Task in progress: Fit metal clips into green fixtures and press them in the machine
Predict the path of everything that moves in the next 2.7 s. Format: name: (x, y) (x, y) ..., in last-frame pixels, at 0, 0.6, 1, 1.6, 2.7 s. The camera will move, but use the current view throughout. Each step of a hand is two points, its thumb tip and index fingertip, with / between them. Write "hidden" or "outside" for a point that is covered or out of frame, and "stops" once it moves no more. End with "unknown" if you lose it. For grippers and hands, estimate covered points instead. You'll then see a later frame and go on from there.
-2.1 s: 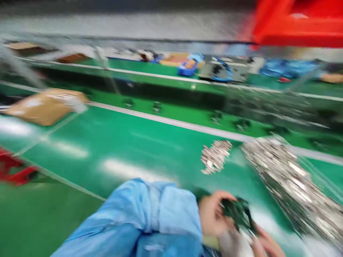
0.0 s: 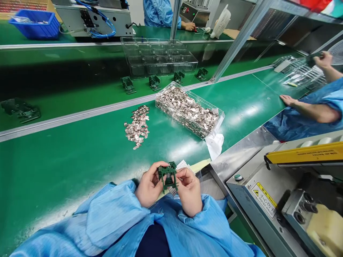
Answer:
green plastic fixture: (168, 177) (165, 170) (191, 171) (188, 168) (208, 200)
left hand: (169, 175)/(168, 167) (171, 175)/(162, 165) (196, 177)/(188, 161) (192, 173)/(185, 159) (203, 202)/(202, 182)
right hand: (170, 176)/(176, 179) (205, 181)/(196, 183) (185, 187)/(178, 192) (183, 193)/(183, 198) (205, 212)/(218, 185)

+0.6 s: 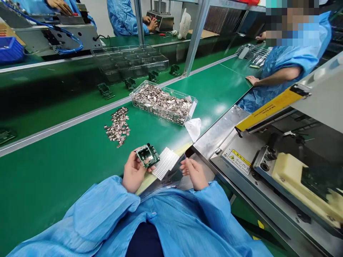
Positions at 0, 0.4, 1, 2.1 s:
green plastic fixture: (147, 156) (171, 151) (168, 150) (185, 169)
left hand: (152, 158)/(145, 153) (175, 155)/(168, 145) (170, 152)/(165, 143) (181, 171)/(181, 157)
right hand: (186, 158)/(182, 164) (170, 168)/(166, 176) (171, 175)/(172, 180) (183, 179)/(189, 153)

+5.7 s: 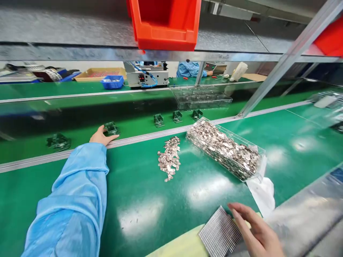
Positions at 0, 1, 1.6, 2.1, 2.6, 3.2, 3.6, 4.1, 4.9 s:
green plastic fixture: (110, 129) (164, 198) (201, 229) (208, 243) (205, 243) (205, 251) (214, 226) (235, 224) (248, 253)
left hand: (118, 136)/(105, 125) (173, 213)/(159, 194) (203, 246)/(192, 214) (211, 256)/(198, 222) (202, 240)/(197, 221) (204, 246)/(198, 226) (219, 237)/(210, 215) (237, 231)/(221, 206) (234, 242)/(228, 220)
right hand: (234, 216)/(230, 209) (196, 188)/(190, 184) (234, 251)/(228, 248) (211, 243)/(210, 244) (210, 241)/(207, 241) (206, 244)/(208, 248) outside (229, 252)/outside (241, 247)/(238, 245)

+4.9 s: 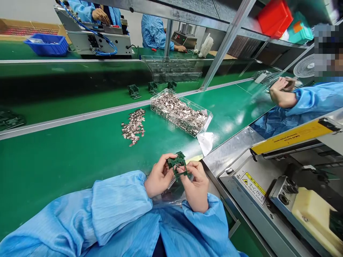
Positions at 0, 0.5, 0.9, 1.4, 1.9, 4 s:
green plastic fixture: hidden (342, 227) (342, 227) (342, 227) outside (107, 93)
green plastic fixture: (177, 165) (180, 166) (180, 170) outside outside hidden
left hand: (177, 168)/(176, 158) (175, 170)/(177, 159) (178, 171)/(178, 161) (251, 216)/(256, 185) outside (114, 96)/(101, 88)
right hand: (181, 169)/(179, 168) (181, 167)/(180, 170) (181, 168)/(185, 170) outside/(300, 238) outside (209, 165)/(208, 161)

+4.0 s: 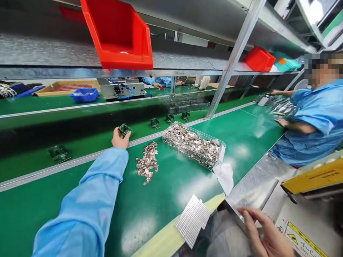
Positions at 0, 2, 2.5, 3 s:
green plastic fixture: (124, 131) (134, 129) stops
green plastic fixture: (59, 153) (56, 149) (169, 232) (176, 238)
left hand: (129, 133)/(119, 128) (85, 149)/(75, 145) (168, 241)/(164, 211) (175, 249)/(173, 221)

